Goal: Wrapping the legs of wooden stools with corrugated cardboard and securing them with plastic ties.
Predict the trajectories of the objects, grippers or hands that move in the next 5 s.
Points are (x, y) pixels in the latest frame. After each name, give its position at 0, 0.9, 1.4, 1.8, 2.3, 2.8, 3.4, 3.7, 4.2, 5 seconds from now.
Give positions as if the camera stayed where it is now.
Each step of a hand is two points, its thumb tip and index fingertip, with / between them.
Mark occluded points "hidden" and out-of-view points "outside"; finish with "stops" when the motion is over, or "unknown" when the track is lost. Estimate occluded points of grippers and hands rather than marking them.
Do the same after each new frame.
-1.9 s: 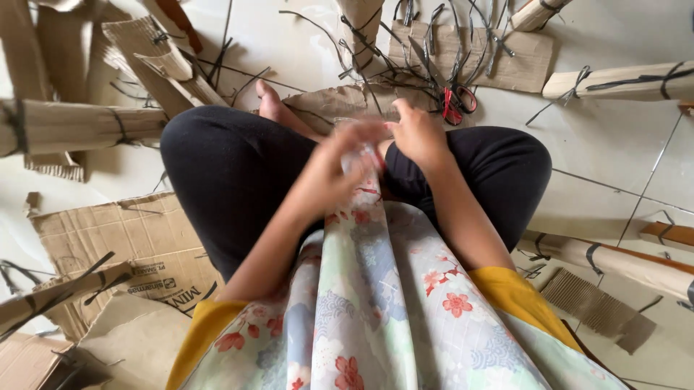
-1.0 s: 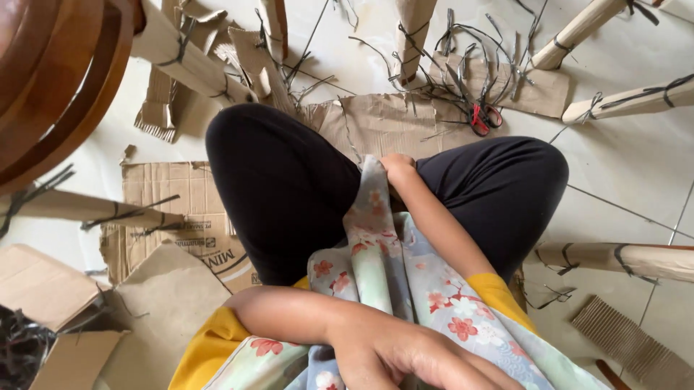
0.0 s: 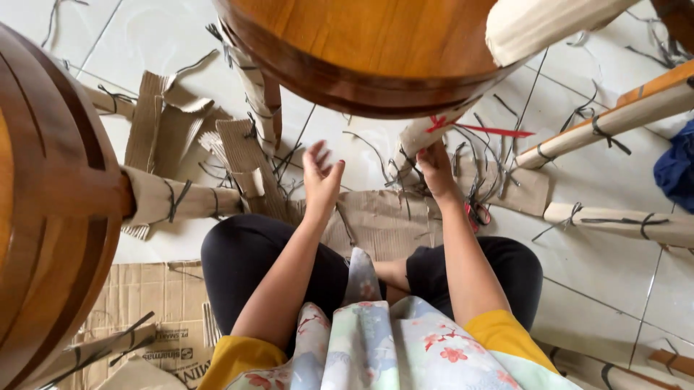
round wooden stool with backrest and red tie: (380, 46) (459, 39) outside (411, 12) (375, 41) (280, 66) (290, 77) (326, 102) (339, 117) (352, 82)
left hand: (343, 164)/(321, 142) (319, 132)/(274, 90) (346, 152)/(333, 120) (338, 167)/(294, 140) (379, 207)/(359, 171) (419, 216)/(441, 193) (417, 212)/(443, 193) (385, 238)/(400, 216) (369, 261)/(360, 241) (370, 198)/(355, 171)
right hand: (417, 151)/(424, 128) (414, 181)/(422, 167) (351, 148)/(368, 145) (334, 159)/(341, 156) (367, 178)/(370, 176) (427, 125)/(453, 108) (429, 136)/(424, 125) (424, 173)/(426, 168) (416, 206)/(421, 209) (409, 182)/(418, 179)

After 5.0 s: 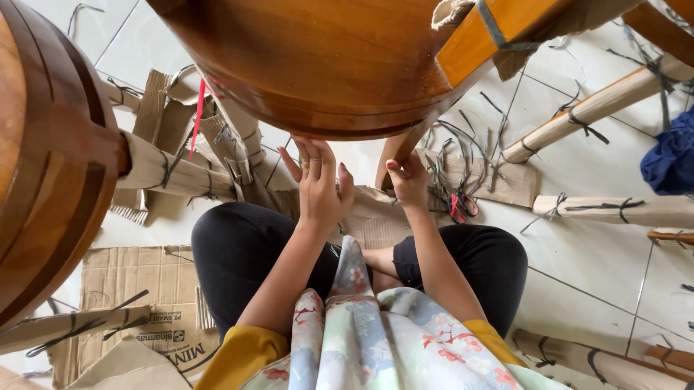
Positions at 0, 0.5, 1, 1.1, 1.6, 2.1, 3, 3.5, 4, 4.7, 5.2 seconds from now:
round wooden stool with backrest and red tie: (325, 60) (318, 49) (317, 30) (316, 27) (330, 51) stops
corrugated cardboard strip: (484, 179) (484, 179) (484, 179) (484, 179) (484, 179) (484, 179) (484, 179) (473, 165) (419, 139) (410, 181) (359, 130)
left hand: (341, 165)/(322, 135) (326, 169)/(315, 135) (303, 124)/(282, 86) (309, 124)/(272, 74) (359, 225)/(360, 190) (380, 224)/(392, 209) (406, 196)/(417, 172) (426, 179)/(429, 151) (421, 153)/(427, 143) (371, 168)/(381, 179) (344, 146)/(310, 115)
right hand: (387, 161)/(396, 159) (382, 171)/(397, 166) (353, 152)/(375, 137) (347, 148)/(371, 132) (382, 195)/(389, 180) (406, 204)/(407, 195) (426, 181)/(441, 173) (428, 168)/(433, 160) (450, 147)/(456, 140) (420, 187)/(411, 155) (369, 148)/(374, 147)

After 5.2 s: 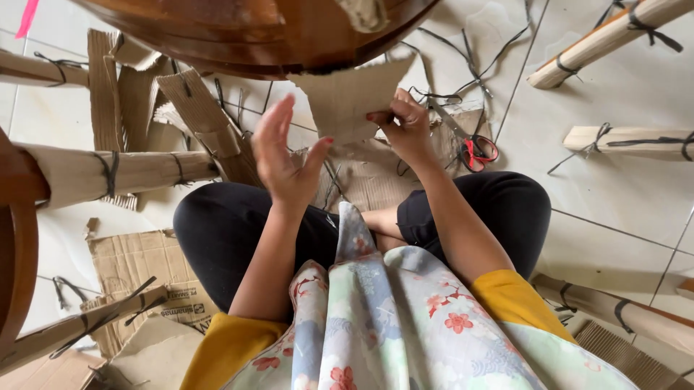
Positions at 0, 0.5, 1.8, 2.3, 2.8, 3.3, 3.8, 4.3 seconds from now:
corrugated cardboard strip: (349, 100) (365, 92) (348, 94) stops
black plastic tie: hidden hidden (362, 149) (383, 180) (402, 166) (430, 170) (439, 92) (402, 82)
left hand: (327, 133)/(279, 100) (344, 113)/(331, 81) (348, 159)/(328, 160) (389, 190)/(379, 196) (391, 171)/(394, 190) (375, 160)/(381, 180) (331, 153)/(330, 139) (321, 112)/(322, 103)
right hand: (364, 117)/(370, 114) (376, 97)/(372, 83) (383, 156)/(388, 148) (380, 192)/(379, 175) (417, 164)/(414, 165) (454, 179)/(457, 191) (474, 120)/(463, 123) (409, 85)/(403, 88)

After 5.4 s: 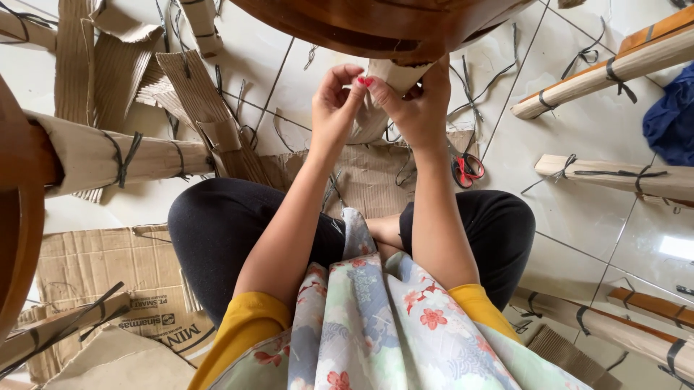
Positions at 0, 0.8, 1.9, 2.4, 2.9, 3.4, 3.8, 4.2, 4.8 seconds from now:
corrugated cardboard strip: (380, 92) (386, 83) (384, 86) (388, 83) stops
black plastic tie: hidden hidden (408, 123) (395, 122) (406, 126) (403, 111) (401, 100) (401, 100) (401, 107)
left hand: (366, 83)/(362, 70) (363, 83)/(368, 87) (397, 112)/(408, 106) (399, 112)/(405, 107) (401, 106)/(409, 97) (396, 112)/(403, 101) (400, 123)/(409, 108) (395, 114)/(401, 123) (398, 129)/(405, 126)
right hand: (370, 82)/(404, 46) (373, 65)/(403, 44) (396, 151)/(407, 140) (422, 132)/(422, 134) (422, 182)/(420, 183) (402, 113)/(413, 103) (401, 111)/(404, 94) (403, 108)/(401, 100) (407, 117)/(413, 94)

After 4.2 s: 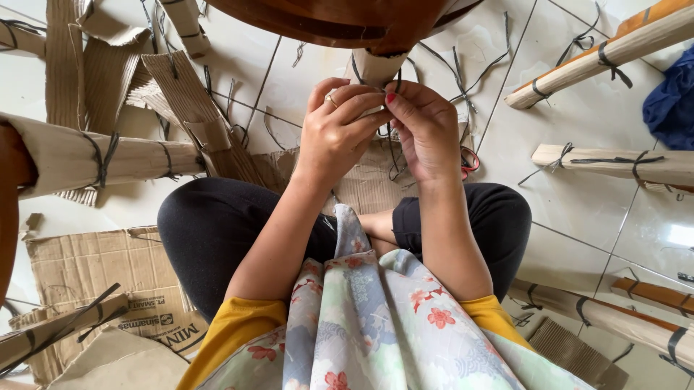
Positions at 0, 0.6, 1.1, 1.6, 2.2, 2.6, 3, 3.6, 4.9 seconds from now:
corrugated cardboard strip: (376, 74) (375, 78) (367, 89) stops
black plastic tie: (390, 92) (391, 99) (363, 90) (372, 76) (372, 69) (383, 76) (382, 82) (376, 82) (376, 74)
left hand: (384, 107)/(390, 115) (388, 122)/(395, 118) (345, 79)/(353, 89) (321, 52)/(329, 61) (367, 82)/(353, 49) (372, 86)/(371, 79) (371, 86)/(372, 83) (362, 74)/(358, 76) (375, 85)/(369, 80)
right hand: (394, 100)/(392, 92) (397, 110)/(402, 86) (394, 121)/(378, 127) (422, 101)/(414, 104) (416, 74)/(411, 72) (428, 97)/(416, 84) (399, 119)/(393, 121) (425, 114)/(415, 133) (378, 95)/(381, 87)

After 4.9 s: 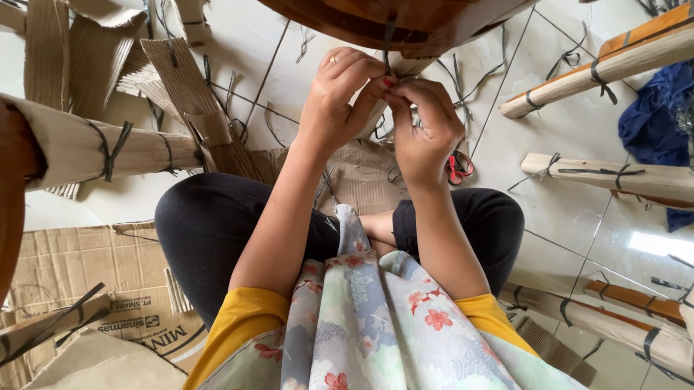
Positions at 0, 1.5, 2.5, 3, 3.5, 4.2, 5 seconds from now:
corrugated cardboard strip: (388, 89) (388, 89) (388, 89) (370, 92) stops
gray-black plastic tie: hidden hidden (401, 123) (401, 123) (438, 126) (520, 73) (404, 87)
left hand: (388, 84)/(383, 80) (385, 92)/(361, 43) (351, 91)/(338, 61) (356, 127)/(344, 103) (354, 150)/(318, 119) (337, 149)/(318, 131) (336, 77)/(343, 76)
right hand: (389, 95)/(395, 87) (394, 96)/(395, 90) (414, 112)/(426, 89) (358, 162)/(367, 148) (402, 134)/(411, 126) (447, 107)/(451, 99) (426, 92)/(421, 92)

